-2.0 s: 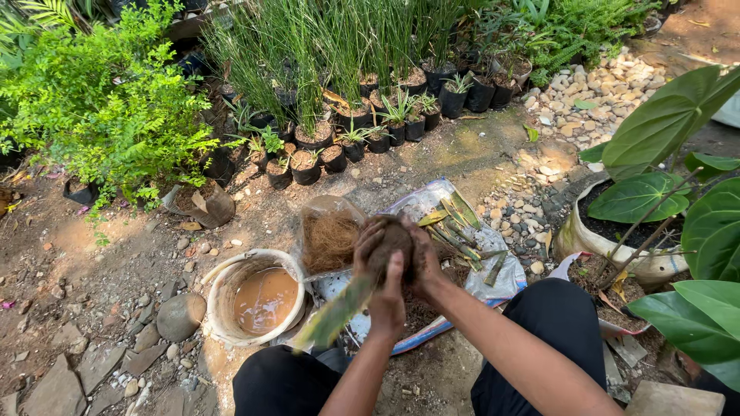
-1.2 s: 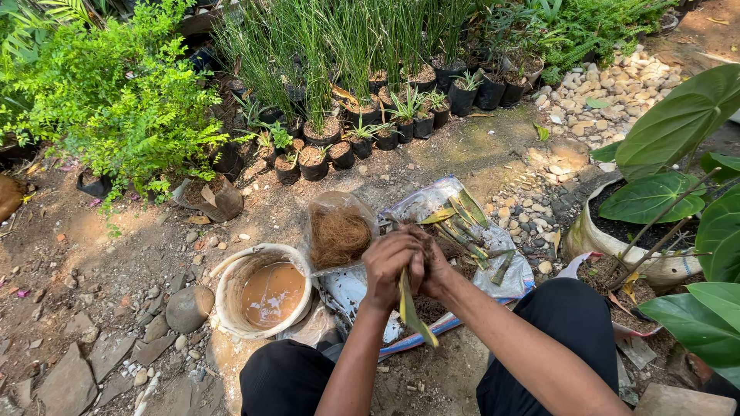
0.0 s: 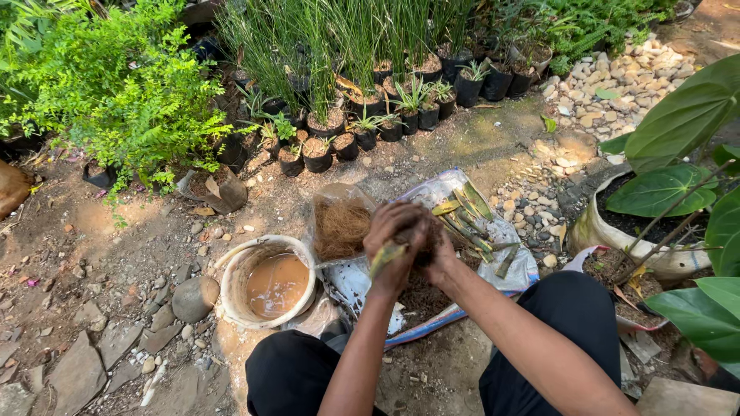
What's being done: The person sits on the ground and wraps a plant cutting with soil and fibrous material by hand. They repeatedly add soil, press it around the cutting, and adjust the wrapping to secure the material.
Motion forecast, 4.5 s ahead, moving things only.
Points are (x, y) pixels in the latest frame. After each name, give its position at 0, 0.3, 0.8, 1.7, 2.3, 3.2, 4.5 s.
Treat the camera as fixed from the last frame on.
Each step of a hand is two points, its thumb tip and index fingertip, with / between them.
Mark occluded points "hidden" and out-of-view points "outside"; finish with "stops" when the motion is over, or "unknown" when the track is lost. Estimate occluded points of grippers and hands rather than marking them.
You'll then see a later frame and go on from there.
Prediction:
soil ball with snake plant cutting: (410, 235) (395, 231) (404, 252) (408, 244) (410, 232) (383, 223) (370, 222)
left hand: (426, 224)/(421, 218) (369, 213)/(379, 215) (404, 234)/(407, 235) (420, 231)/(411, 237) (424, 236)/(400, 217) (393, 225)/(346, 216) (344, 205)/(365, 201)
right hand: (425, 213)/(406, 220) (414, 206)/(387, 208) (406, 219)/(398, 227) (410, 214)/(398, 222) (428, 206)/(411, 209) (432, 205)/(401, 205) (422, 302)/(429, 283)

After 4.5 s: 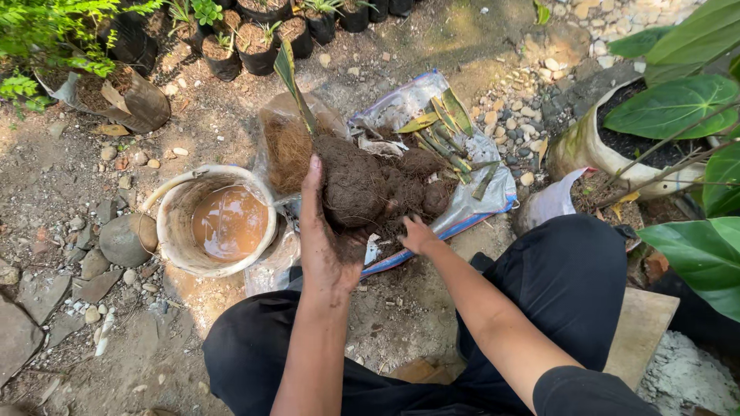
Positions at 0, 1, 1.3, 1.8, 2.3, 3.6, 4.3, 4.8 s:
soil ball with snake plant cutting: (350, 185) (361, 175) (366, 176) (362, 175) (362, 179) (336, 202) (348, 193) (352, 197)
left hand: (311, 166)/(339, 150) (324, 160)/(348, 151) (332, 157)/(355, 150) (327, 156)/(350, 147) (325, 161)/(350, 151) (299, 187)/(322, 170) (317, 175)/(331, 160) (320, 179)/(339, 163)
right hand: (398, 238)/(404, 216) (393, 239)/(403, 209) (394, 250)/(400, 224) (398, 252)/(397, 220) (398, 248)/(399, 218) (389, 202)/(389, 183) (391, 204)/(397, 180) (397, 203)/(391, 180)

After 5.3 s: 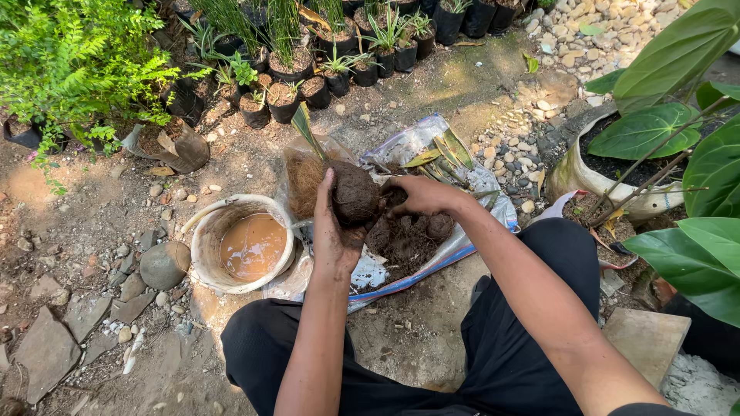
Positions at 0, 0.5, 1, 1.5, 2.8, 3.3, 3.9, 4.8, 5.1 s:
soil ball with snake plant cutting: (353, 195) (343, 191) (347, 192) (371, 197) (368, 198) (368, 194) stops
handful of dark wet soil: (393, 195) (391, 171) (393, 158) (390, 159) (378, 175) hidden hidden hidden hidden
left hand: (326, 176)/(345, 173) (306, 176)/(330, 165) (309, 177)/(332, 170) (334, 183)/(340, 174) (347, 185)/(336, 178) (344, 193)/(322, 183) (354, 184)/(336, 182) (337, 188)/(334, 175) (339, 184)/(339, 175)
right hand: (389, 216)/(383, 192) (387, 189)/(381, 162) (403, 151)/(386, 142) (389, 165)/(385, 142) (383, 175)/(378, 164) (390, 173)/(369, 166) (387, 179)/(368, 170) (400, 174)/(401, 161) (406, 177)/(397, 163)

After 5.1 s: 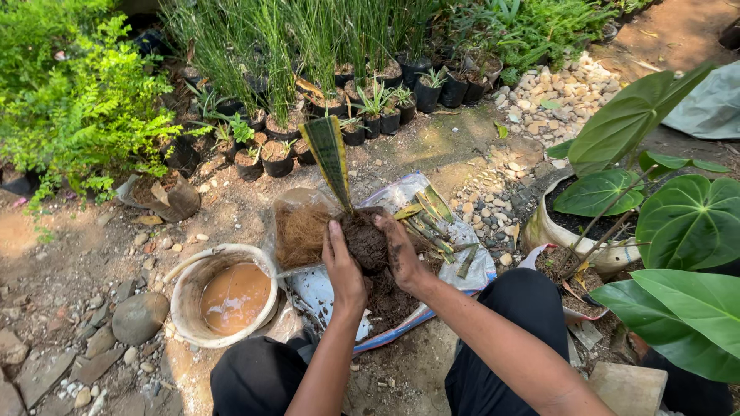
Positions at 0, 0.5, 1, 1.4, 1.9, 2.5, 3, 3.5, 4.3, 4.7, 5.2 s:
soil ball with snake plant cutting: (363, 239) (363, 240) (361, 243) (366, 242) (364, 240) (362, 239) (377, 230) (369, 230) (362, 236) (358, 237) (353, 231)
left hand: (332, 228)/(332, 220) (332, 231)/(333, 226) (331, 233)/(332, 222) (337, 228)/(345, 221) (333, 226)/(330, 225) (328, 229)/(328, 226) (370, 234)/(343, 216) (342, 229)/(328, 217) (357, 233)/(340, 221) (324, 234)/(318, 227) (316, 230)/(316, 223)
right hand: (393, 223)/(386, 211) (384, 223)/(383, 212) (382, 224)/(380, 215) (384, 221)/(378, 213) (385, 221)/(377, 214) (384, 223)/(377, 215) (403, 201)/(397, 202) (396, 205)/(370, 215) (380, 224)/(363, 216) (373, 232)/(382, 212) (382, 235)/(378, 187)

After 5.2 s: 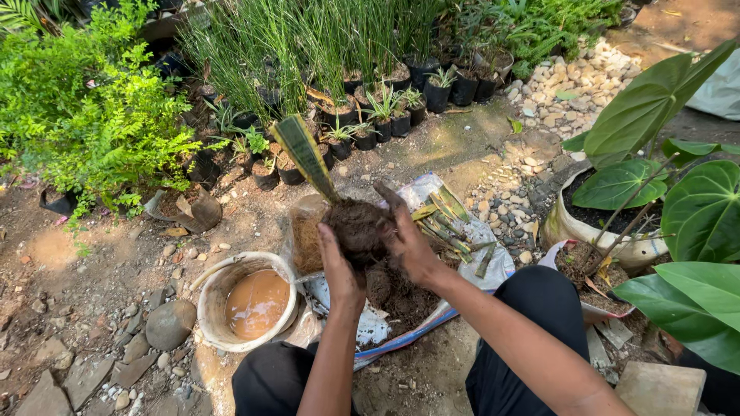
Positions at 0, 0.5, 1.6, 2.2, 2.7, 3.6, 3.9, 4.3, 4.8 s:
soil ball with snake plant cutting: (357, 231) (370, 230) (359, 248) (354, 249) (344, 244) (346, 247) (344, 247) (350, 253) (375, 255)
left hand: (320, 231)/(323, 225) (337, 228)/(317, 220) (323, 225)/(347, 219) (328, 226)/(346, 221) (309, 221)/(327, 214) (311, 228)/(315, 220) (309, 231)/(319, 226) (315, 236)/(322, 233) (374, 245)/(372, 235)
right hand: (383, 234)/(379, 186) (394, 215)/(380, 201) (367, 294)/(362, 217) (352, 287)/(359, 220) (361, 246)/(359, 221) (376, 239)/(355, 233) (373, 245)/(359, 234) (364, 258)/(357, 236) (402, 214)/(358, 235)

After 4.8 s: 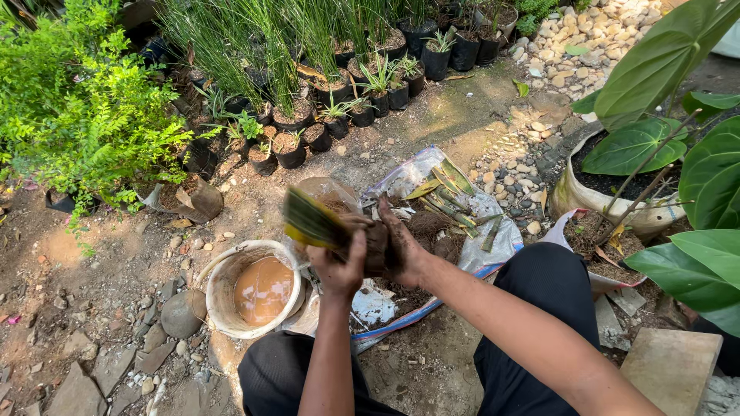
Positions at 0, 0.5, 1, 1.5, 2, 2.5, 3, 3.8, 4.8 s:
soil ball with snake plant cutting: (365, 243) (360, 241) (375, 252) (358, 243) (373, 249) (367, 249) (376, 243) (382, 233) (380, 239)
left hand: (362, 234)/(360, 223) (347, 228)/(346, 225) (370, 229)/(375, 229) (320, 225)/(327, 224) (367, 231)/(370, 229) (345, 237)/(358, 234) (359, 232)/(362, 226) (362, 227)/(353, 214) (402, 235)/(383, 224)
right hand: (391, 199)/(349, 223) (394, 220)/(359, 226) (384, 213)/(369, 224) (392, 215)/(364, 222) (376, 214)/(362, 229) (390, 203)/(364, 222) (383, 211)/(364, 225) (397, 197)/(376, 206) (384, 206)/(370, 216)

